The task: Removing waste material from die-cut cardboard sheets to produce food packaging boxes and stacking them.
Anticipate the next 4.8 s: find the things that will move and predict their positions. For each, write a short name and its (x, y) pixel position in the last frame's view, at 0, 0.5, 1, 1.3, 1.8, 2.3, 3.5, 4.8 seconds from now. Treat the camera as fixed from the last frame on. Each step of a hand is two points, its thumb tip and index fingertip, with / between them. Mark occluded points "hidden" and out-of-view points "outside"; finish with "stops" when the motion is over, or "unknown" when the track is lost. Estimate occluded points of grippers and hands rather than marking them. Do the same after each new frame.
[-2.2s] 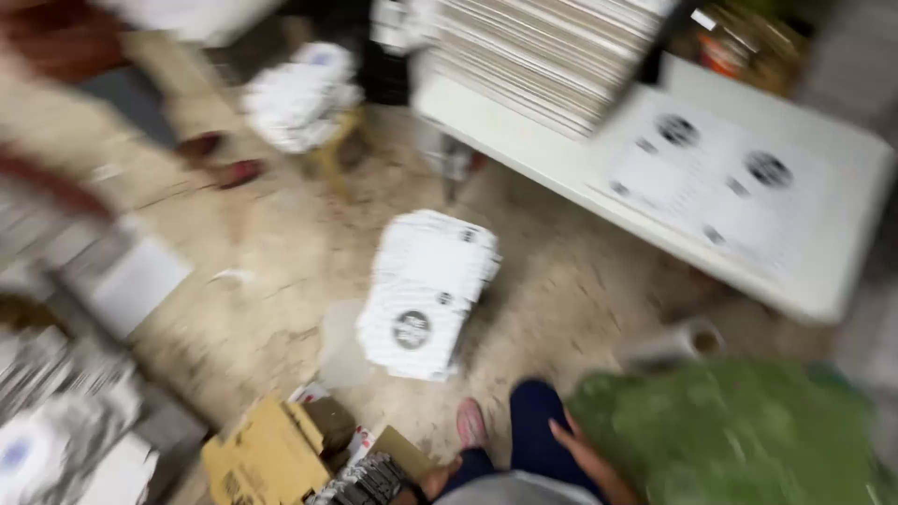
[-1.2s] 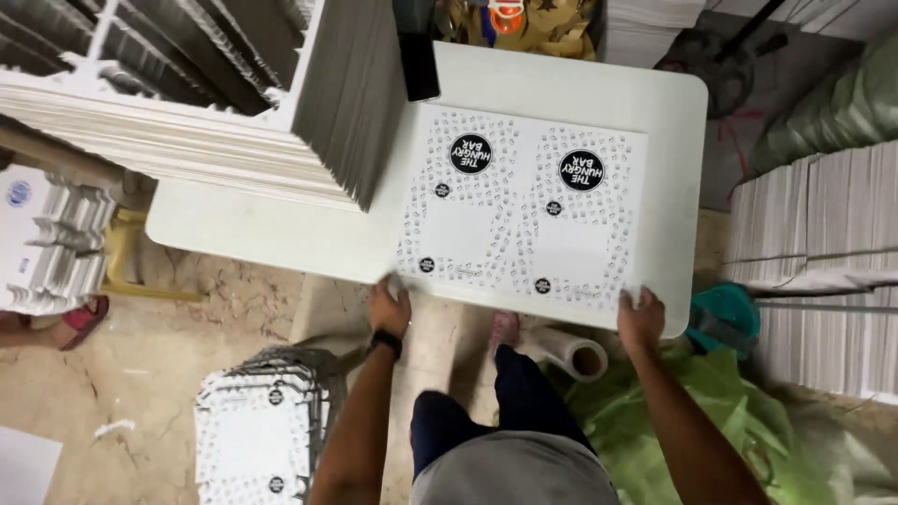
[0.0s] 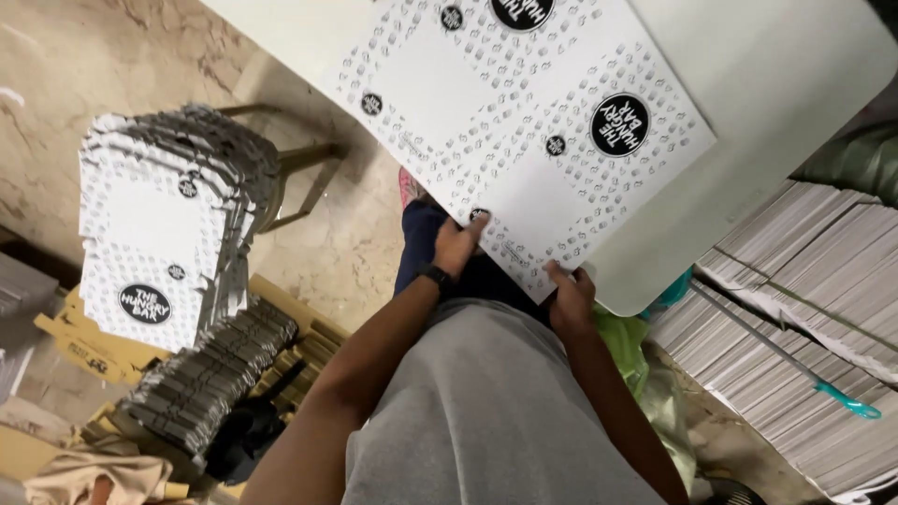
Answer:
stack of printed die-cut cardboard sheets: (519, 98) (515, 105) (518, 99) (519, 100) (520, 95) (532, 97) (582, 130) (572, 118)
left hand: (489, 211)/(472, 214) (493, 220)/(479, 228) (488, 219)/(472, 228) (487, 223)/(468, 230) (489, 230)/(475, 231) (490, 227)/(470, 228) (507, 264)/(580, 217) (517, 242)/(584, 222)
right hand: (541, 251)/(558, 257) (522, 248)/(568, 210) (491, 240)/(533, 163) (503, 230)/(532, 160) (516, 228)/(530, 161) (493, 225)/(527, 162) (522, 266)/(482, 264) (509, 256)/(476, 265)

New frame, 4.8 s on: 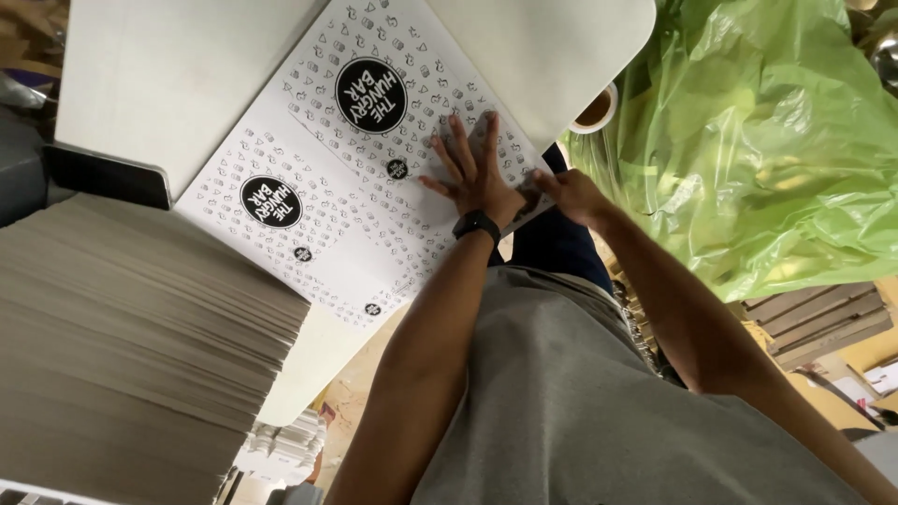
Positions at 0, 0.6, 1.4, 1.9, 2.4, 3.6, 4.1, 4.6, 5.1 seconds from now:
stack of printed die-cut cardboard sheets: (362, 171) (351, 169) (352, 172) (351, 189) (353, 186) (365, 197) (354, 198) (369, 176) (350, 195)
left hand: (510, 186)/(489, 112) (488, 183)/(484, 112) (513, 173)/(489, 105) (419, 107)/(349, 107) (426, 47)/(316, 74) (471, 90)/(359, 68) (475, 93)/(360, 66) (504, 103)/(383, 65) (488, 111)/(380, 70)
right hand: (534, 174)/(542, 203) (521, 188)/(548, 208) (527, 136)/(543, 112) (417, 10)/outside (431, 17)/(445, 30) outside/(434, 47) (406, 16)/(439, 56) outside/(437, 36) (399, 2)/(450, 31)

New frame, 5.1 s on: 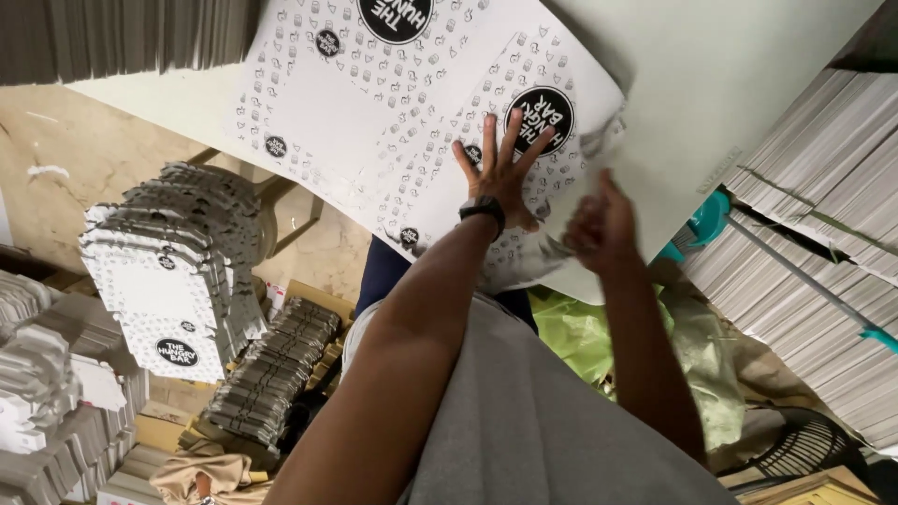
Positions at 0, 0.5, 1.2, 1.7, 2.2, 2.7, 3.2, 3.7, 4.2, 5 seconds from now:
stack of printed die-cut cardboard sheets: (425, 115) (439, 109) (438, 129) (437, 148) (436, 146) (440, 158) (427, 146) (439, 147) (442, 135) (446, 139)
left hand: (531, 228)/(551, 130) (529, 141)/(550, 74) (529, 61)/(510, 22) (491, 122)/(488, 118) (458, 124)/(452, 134) (449, 158)/(424, 171) (469, 114)/(449, 109) (470, 101)/(455, 81) (483, 101)/(465, 94) (445, 101)/(442, 107)
right hand: (624, 165)/(607, 207) (614, 162)/(607, 173) (628, 143)/(650, 141) (481, 136)/(480, 156) (467, 158)/(471, 171) (462, 159)/(468, 176) (446, 171)/(463, 176) (440, 168)/(455, 191) (453, 148)/(456, 176) (442, 164)/(458, 186)

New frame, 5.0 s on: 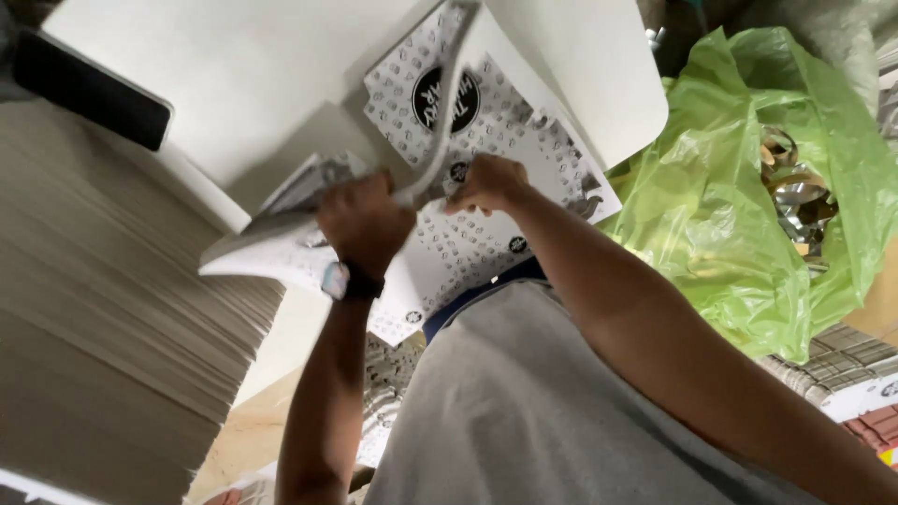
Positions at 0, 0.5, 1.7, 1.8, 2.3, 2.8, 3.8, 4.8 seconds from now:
stack of printed die-cut cardboard sheets: (421, 203) (426, 212) (418, 198) (417, 206) (424, 205) (436, 210) (441, 212) (411, 198)
left hand: (389, 195)/(391, 201) (409, 231)/(406, 243) (348, 290)/(345, 287) (352, 290)/(358, 295) (374, 305)/(382, 331) (416, 333)/(417, 359) (448, 314)/(439, 339) (330, 263)/(281, 278)
right hand: (441, 213)/(466, 209) (447, 218)/(468, 216) (453, 214)/(463, 213) (451, 216)/(464, 216) (446, 212)/(460, 213) (458, 216)/(468, 216) (444, 194)/(460, 207) (436, 197)/(452, 202)

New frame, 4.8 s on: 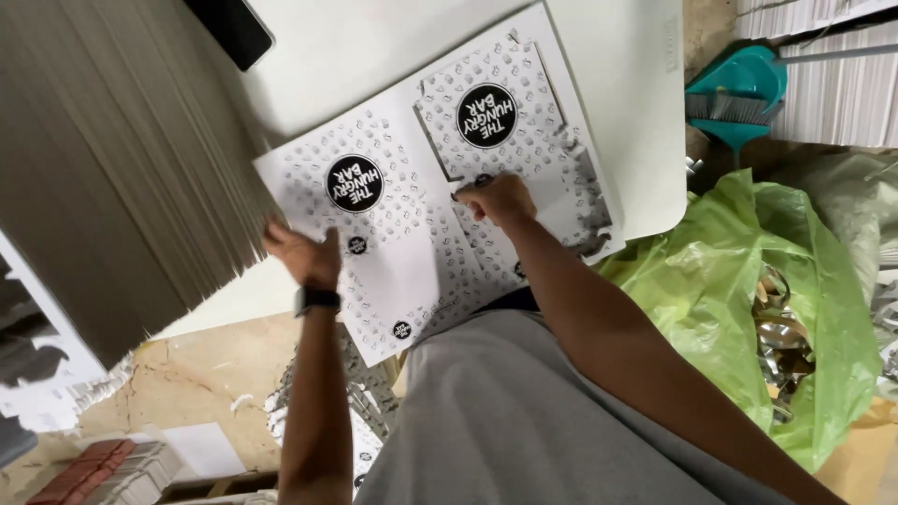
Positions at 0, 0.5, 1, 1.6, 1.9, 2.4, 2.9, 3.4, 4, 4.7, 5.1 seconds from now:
left hand: (341, 217)/(291, 213) (424, 111)/(393, 93) (469, 222)/(427, 227) (421, 176)/(367, 135) (422, 273)/(421, 294) (401, 287)/(403, 284) (463, 300)/(433, 296) (425, 281)/(419, 293) (504, 282)/(493, 278) (476, 288)/(481, 290) (451, 277)/(467, 293)
right hand: (460, 198)/(472, 209) (455, 190)/(469, 203) (459, 186)/(473, 202) (472, 177)/(476, 192) (489, 200)/(493, 218) (470, 258)/(488, 268) (475, 255)/(485, 256) (474, 257)/(492, 261) (489, 275)/(515, 271) (492, 281)/(511, 276) (494, 281)/(506, 270)

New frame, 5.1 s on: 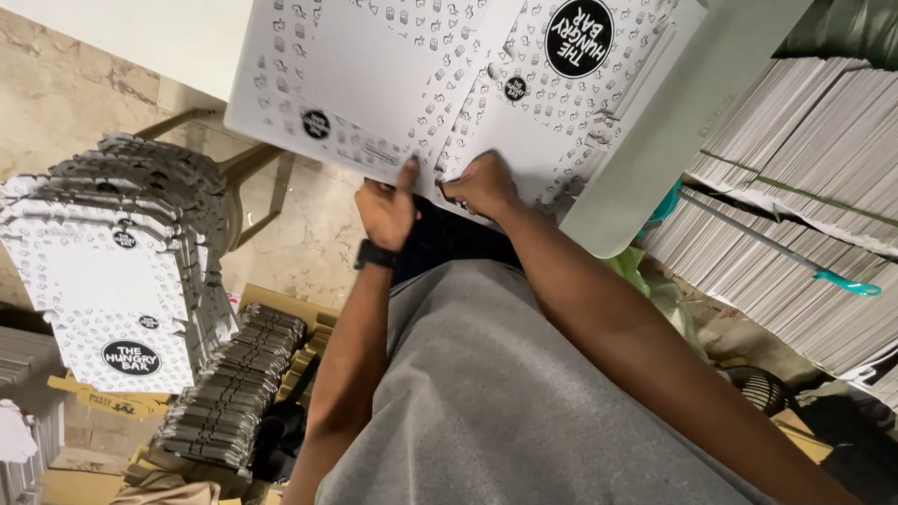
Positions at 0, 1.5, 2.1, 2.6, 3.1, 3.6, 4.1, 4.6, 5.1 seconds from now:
stack of printed die-cut cardboard sheets: (474, 59) (478, 56) (473, 70) (464, 72) (459, 61) (450, 63) (455, 59) (460, 57) (458, 41)
left hand: (413, 154)/(411, 184) (372, 141)/(375, 162) (412, 185)/(393, 188) (414, 160)/(394, 155) (440, 174)/(415, 175) (427, 180)/(392, 179) (398, 151)/(392, 194) (393, 142)/(366, 145) (399, 133)/(369, 120)
right hand: (443, 192)/(460, 189) (437, 192)/(461, 201) (448, 184)/(454, 194) (443, 180)/(450, 192) (433, 182)/(448, 194) (437, 181)/(450, 192) (428, 182)/(449, 189) (429, 177)/(447, 190) (420, 202)/(440, 192)

